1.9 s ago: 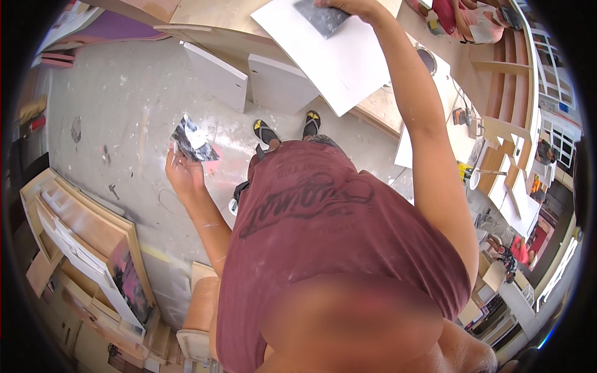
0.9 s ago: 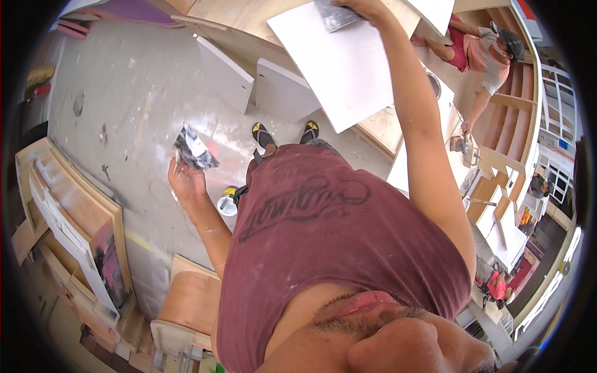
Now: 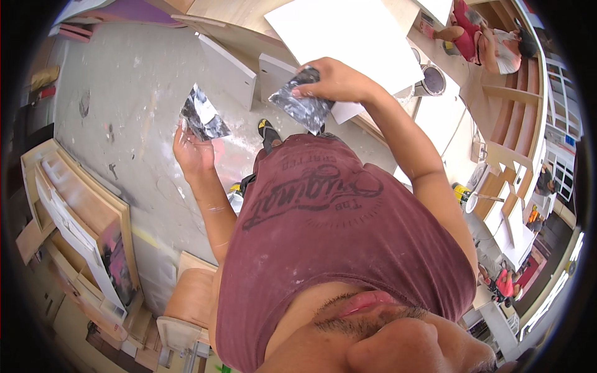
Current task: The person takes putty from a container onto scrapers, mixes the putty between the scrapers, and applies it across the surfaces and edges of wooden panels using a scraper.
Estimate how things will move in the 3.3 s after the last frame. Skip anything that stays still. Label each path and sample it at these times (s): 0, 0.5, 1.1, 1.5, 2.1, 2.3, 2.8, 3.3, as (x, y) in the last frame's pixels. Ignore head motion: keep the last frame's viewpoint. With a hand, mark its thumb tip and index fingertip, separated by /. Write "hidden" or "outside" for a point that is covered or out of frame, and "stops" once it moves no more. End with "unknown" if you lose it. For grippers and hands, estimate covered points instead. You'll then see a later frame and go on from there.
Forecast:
putty-smeared metal scraper: (203, 116) (268, 2) (274, 42) (264, 73) (269, 74) (277, 77) (272, 60) (269, 71)
putty-smeared metal scraper: (304, 100) (377, 108) (396, 114) (398, 71) (408, 67) (391, 70) (332, 62) (308, 71)
white rectangular wooden panel: (343, 45) (348, 48) (346, 60) (334, 51) (329, 44) (332, 39) stops
left hand: (180, 122)/(185, 111) outside (256, 31)/(262, 25) (240, 73)/(246, 68) (246, 75)/(253, 67) (250, 76)/(257, 68) (253, 72)/(250, 65) (264, 85)/(263, 69)
right hand: (296, 93)/(301, 83) (387, 100)/(386, 96) (406, 106)/(404, 103) (403, 60)/(403, 58) (413, 58)/(414, 61) (393, 64)/(397, 58) (337, 58)/(341, 43) (312, 66)/(316, 52)

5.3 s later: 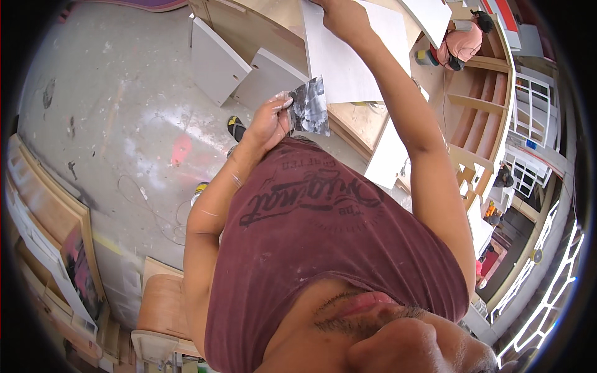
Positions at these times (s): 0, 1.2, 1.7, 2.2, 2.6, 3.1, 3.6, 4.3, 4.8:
putty-smeared metal scraper: (309, 107) (298, 91) (290, 92) (297, 91) (290, 87) (287, 88) (288, 91) (287, 91) (264, 82)
putty-smeared metal scraper: hidden hidden hidden hidden (313, 53) hidden hidden (364, 52) (355, 75)
left hand: (287, 98)/(289, 96) (276, 90)/(278, 87) (269, 90)/(276, 85) (277, 87)/(279, 83) (273, 84)/(288, 75) (271, 83)/(287, 75) (271, 83)/(288, 76) (270, 83)/(288, 74) (236, 85)/(241, 77)
right hand: (331, 9)/outside (367, 14)/outside outside outside (333, 66)/(309, 53) (370, 8)/outside (352, 17)/(340, 7) (371, 59)/(364, 43) (355, 73)/(356, 61)

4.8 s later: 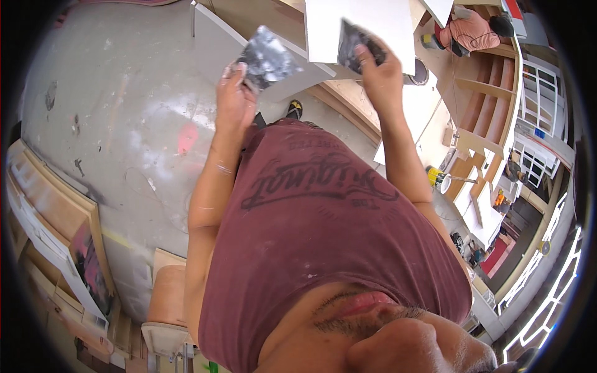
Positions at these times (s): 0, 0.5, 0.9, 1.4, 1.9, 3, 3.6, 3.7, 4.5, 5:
putty-smeared metal scraper: (268, 60) (299, 55) (296, 77) (301, 79) (302, 80) (291, 80) (293, 77) (293, 78) (309, 45) (304, 69)
putty-smeared metal scraper: (359, 48) (335, 81) (339, 68) hidden hidden (321, 35) (346, 18) (332, 48) (364, 64) (392, 13)
left hand: (239, 64)/(244, 56) (272, 54)/(272, 47) (286, 76)/(286, 67) (282, 68)/(300, 63) (286, 69)/(295, 67) (278, 67)/(297, 62) (279, 65)/(297, 61) (278, 65)/(297, 61) (284, 41)/(287, 36) (276, 56)/(286, 54)
right hand: (359, 46)/(359, 35) (332, 72)/(329, 62) (342, 61)/(347, 52) outside outside (339, 50)/(317, 33) (361, 34)/(346, 18) (350, 62)/(329, 44) (373, 57)/(367, 55) (406, 4)/outside

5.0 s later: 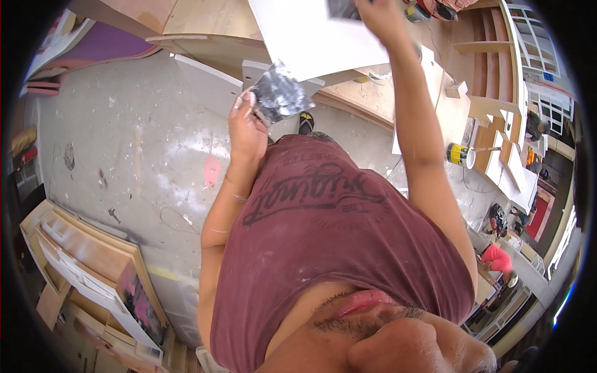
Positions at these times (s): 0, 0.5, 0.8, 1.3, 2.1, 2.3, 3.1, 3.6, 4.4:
putty-smeared metal scraper: (280, 94) (279, 92) (280, 91) (279, 90) (275, 87) (276, 87) (275, 86) (263, 93) (266, 119)
putty-smeared metal scraper: (343, 7) (299, 6) (307, 28) (321, 71) (337, 65) (336, 66) (333, 71) (331, 75) (331, 121)
left hand: (249, 92)/(259, 86) (253, 92)/(266, 84) (254, 93)/(266, 84) (252, 92)/(260, 85) (250, 89)/(258, 83) (253, 89)/(262, 80) (251, 89)/(261, 80) (246, 102)/(250, 95) (254, 126)/(247, 117)
right hand: outside (318, 11)/(300, 3) (339, 1)/outside (341, 64)/(314, 58) (355, 71)/(331, 59) (365, 1)/outside (350, 21)/(339, 14) (327, 77)/(323, 65) (335, 112)/(333, 103)

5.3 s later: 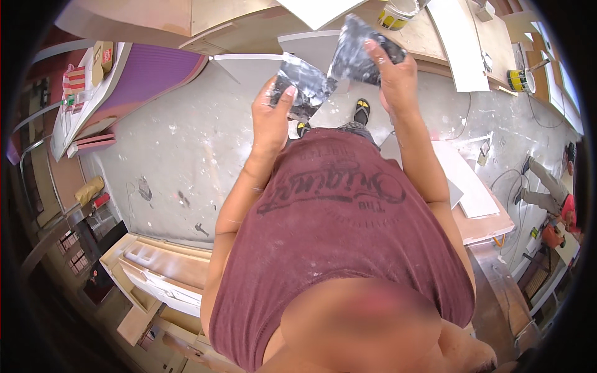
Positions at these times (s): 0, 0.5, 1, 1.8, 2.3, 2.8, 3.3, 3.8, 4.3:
putty-smeared metal scraper: (302, 87) (304, 94) (342, 101) (387, 133) (422, 167) (420, 157) (409, 155) (404, 151) (394, 148)
putty-smeared metal scraper: (365, 52) (360, 83) (397, 108) (412, 163) (446, 178) (450, 187) (441, 184) (440, 186) (436, 178)
left hand: (292, 86)/(292, 73) (289, 89)/(297, 78) (329, 93)/(336, 79) (384, 126)/(391, 108) (422, 159)/(428, 149) (420, 153)/(423, 141) (406, 148)/(411, 135) (400, 149)/(406, 130) (392, 148)/(399, 128)
right hand: (369, 44)/(370, 36) (377, 89)/(380, 72) (400, 115)/(410, 95) (414, 162)/(422, 140) (449, 182)/(451, 162) (446, 190)/(450, 166) (433, 185)/(438, 163) (432, 186)/(441, 162) (423, 180)/(432, 154)

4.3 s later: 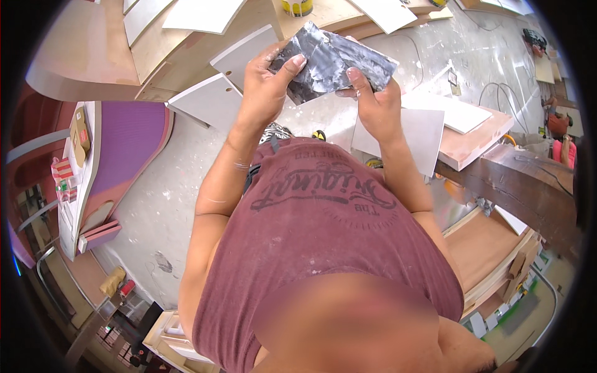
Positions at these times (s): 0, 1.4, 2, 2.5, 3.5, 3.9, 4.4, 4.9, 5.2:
putty-smeared metal scraper: (311, 63) (338, 87) (315, 86) (254, 90) (235, 120) (226, 114) (249, 115) (265, 86) (269, 86)
putty-smeared metal scraper: (366, 64) (361, 113) (350, 102) (295, 91) (246, 93) (280, 83) (254, 106) (308, 72) (293, 102)
left hand: (306, 62)/(304, 48) (339, 83)/(337, 72) (311, 81)/(312, 71) (257, 94)/(253, 72) (230, 112)/(232, 100) (243, 108)/(240, 117) (262, 90)/(272, 99) (253, 67)/(249, 86) (257, 65)/(254, 83)
right hand: (351, 70)/(349, 50) (363, 111)/(363, 95) (346, 97)/(344, 84) (299, 82)/(299, 77) (242, 85)/(251, 77) (279, 73)/(284, 65) (251, 98)/(261, 88) (311, 72)/(319, 60) (292, 91)/(296, 81)

